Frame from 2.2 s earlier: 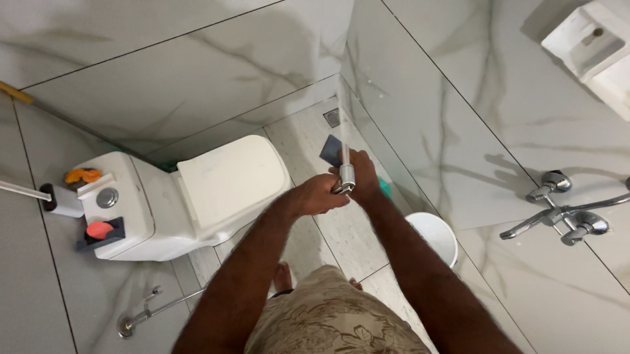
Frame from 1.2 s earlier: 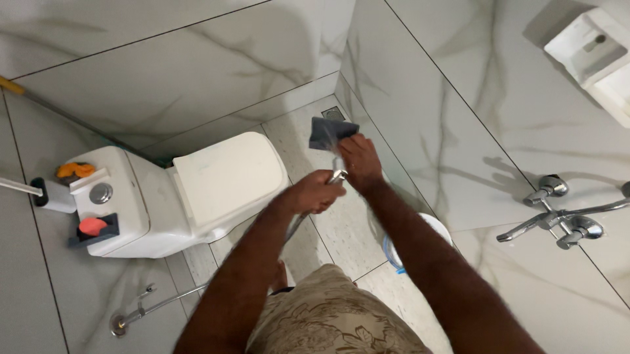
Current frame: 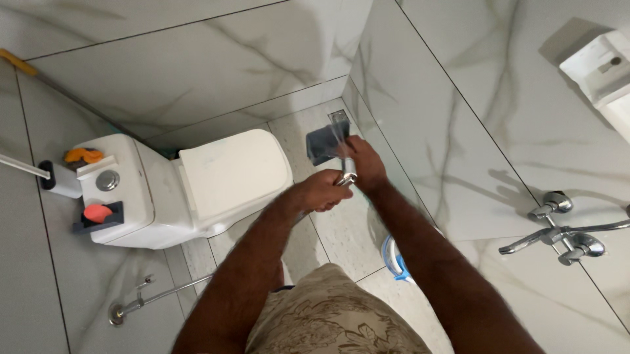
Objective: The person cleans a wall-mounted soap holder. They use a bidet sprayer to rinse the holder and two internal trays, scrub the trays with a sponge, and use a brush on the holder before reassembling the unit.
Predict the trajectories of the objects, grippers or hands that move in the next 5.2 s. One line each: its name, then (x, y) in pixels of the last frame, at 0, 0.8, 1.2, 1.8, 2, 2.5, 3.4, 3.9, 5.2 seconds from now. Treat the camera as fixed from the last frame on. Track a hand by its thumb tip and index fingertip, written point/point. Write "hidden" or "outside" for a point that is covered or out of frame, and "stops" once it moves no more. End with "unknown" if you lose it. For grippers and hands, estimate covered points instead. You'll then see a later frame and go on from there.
chrome bidet sprayer: (348, 173) (305, 169) (251, 201) (154, 256) (158, 255) (162, 258) (164, 257) (133, 281) hidden
empty dark grey soap tray: (326, 143) (317, 136) (285, 158) (190, 251) (189, 263) (229, 246) (196, 254) (243, 167) (604, 177)
left hand: (352, 195)/(343, 193) (312, 188)/(314, 182) (270, 215)/(265, 207) (171, 251)/(167, 251) (171, 254)/(165, 256) (171, 261)/(166, 259) (168, 261)/(157, 264) (197, 236)/(178, 230) (562, 165)/(575, 147)
right hand: (343, 159)/(338, 148) (326, 143)/(320, 147) (287, 165)/(296, 168) (211, 249)/(199, 242) (211, 258)/(198, 250) (249, 248)/(241, 242) (214, 251)/(206, 244) (235, 178)/(222, 177) (610, 207)/outside

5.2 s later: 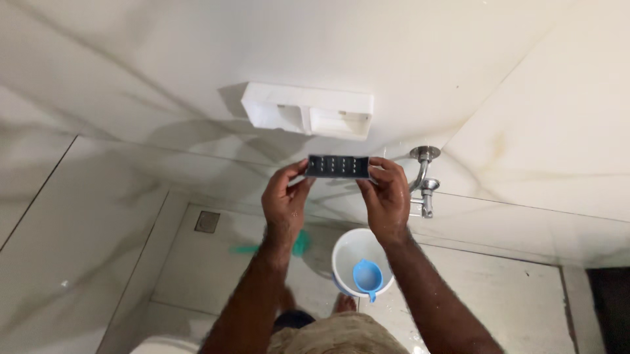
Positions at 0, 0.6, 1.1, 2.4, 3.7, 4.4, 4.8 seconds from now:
empty dark grey soap tray: (338, 166) (329, 129) (329, 127) (325, 130) (325, 129) (334, 132) (334, 132)
left hand: (311, 179)/(304, 163) (307, 149)/(299, 142) (308, 143)/(299, 139) (306, 146)/(294, 138) (307, 134)/(303, 123) (308, 153)/(308, 154) (318, 136)/(323, 142)
right hand: (361, 181)/(369, 170) (355, 152)/(365, 140) (355, 146)/(368, 140) (348, 151)/(366, 141) (357, 137)/(374, 130) (349, 150)/(365, 135) (341, 168)/(364, 148)

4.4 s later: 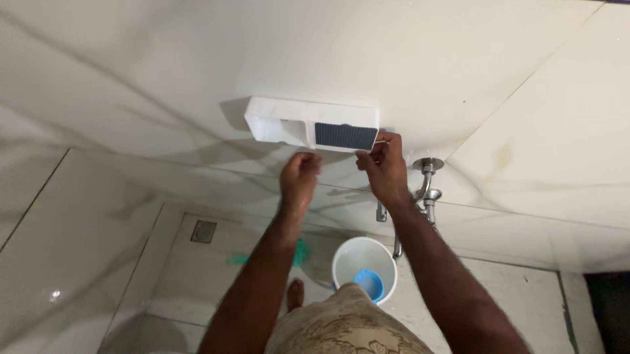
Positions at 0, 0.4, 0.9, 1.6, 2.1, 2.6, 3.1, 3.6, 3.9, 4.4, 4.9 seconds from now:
left hand: (318, 157)/(317, 158) (327, 140)/(331, 146) (331, 169)/(335, 168) (258, 330)/(226, 329) outside outside outside outside outside outside outside
right hand: (359, 153)/(374, 137) (351, 170)/(373, 150) (355, 165)/(361, 138) (258, 347)/(244, 321) outside outside outside outside outside outside (219, 337)/(202, 320)

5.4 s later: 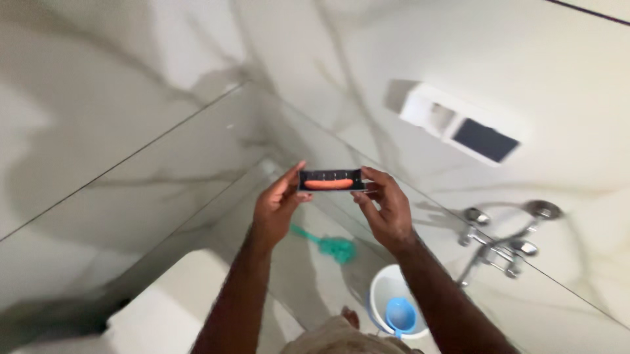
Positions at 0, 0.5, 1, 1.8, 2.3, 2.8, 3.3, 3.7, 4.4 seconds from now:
dark grey tray with orange soap bar: (331, 181) (382, 123) (385, 95) (390, 103) (388, 96) (387, 105) (389, 111) (381, 106) (381, 106)
left hand: (304, 195)/(300, 166) (353, 136)/(353, 118) (358, 117)/(354, 110) (360, 114)/(357, 108) (361, 109)/(356, 103) (366, 106)/(360, 99) (370, 106)/(362, 99) (367, 124)/(376, 94) (403, 144)/(417, 114)
right hand: (359, 197)/(366, 170) (399, 148)/(408, 139) (399, 135)/(410, 129) (403, 138)/(417, 131) (407, 123)/(416, 120) (406, 128)/(414, 133) (402, 134)/(413, 135) (382, 157)/(413, 125) (403, 158)/(445, 127)

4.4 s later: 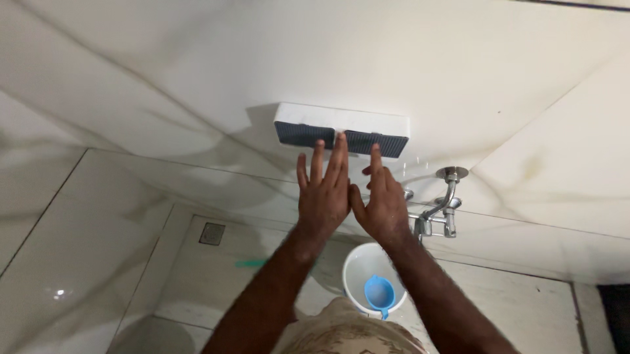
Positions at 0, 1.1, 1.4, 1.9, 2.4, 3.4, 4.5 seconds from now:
left hand: (346, 176)/(347, 144) (260, 302)/(241, 278) outside outside outside outside outside
right hand: (352, 187)/(378, 146) (266, 308)/(254, 281) outside outside outside outside (229, 343)/outside

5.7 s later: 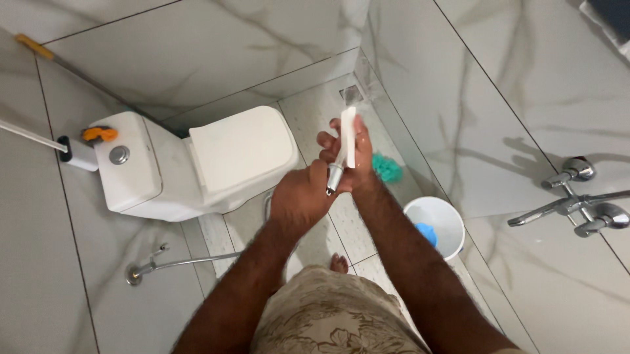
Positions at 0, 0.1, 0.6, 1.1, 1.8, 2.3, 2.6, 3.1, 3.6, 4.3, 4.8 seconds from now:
chrome bidet sprayer: (334, 179) (333, 172) (330, 170) (304, 164) (245, 191) (189, 226) (174, 244) (168, 243) (190, 250) (176, 253) hidden
small white drip tray: (348, 137) (345, 135) (350, 133) (314, 122) (285, 147) (245, 202) (228, 237) (222, 250) (215, 247) (247, 223) (369, 182)
left hand: (349, 188)/(323, 165) (347, 181)/(323, 152) (349, 189)/(319, 171) (329, 179)/(296, 164) (281, 189)/(258, 184) (209, 226)/(202, 224) (195, 246)/(185, 250) (184, 250)/(174, 252) (186, 256)/(185, 259) (238, 213)/(222, 206) (336, 177)/(343, 178)
right hand: (361, 118)/(333, 125) (352, 122)/(330, 120) (364, 118)/(336, 116) (332, 117)/(323, 110) (292, 146)/(294, 134) (250, 207)/(241, 193) (235, 246)/(228, 233) (235, 263)/(226, 249) (226, 260)/(215, 248) (261, 235)/(262, 221) (379, 198)/(388, 190)

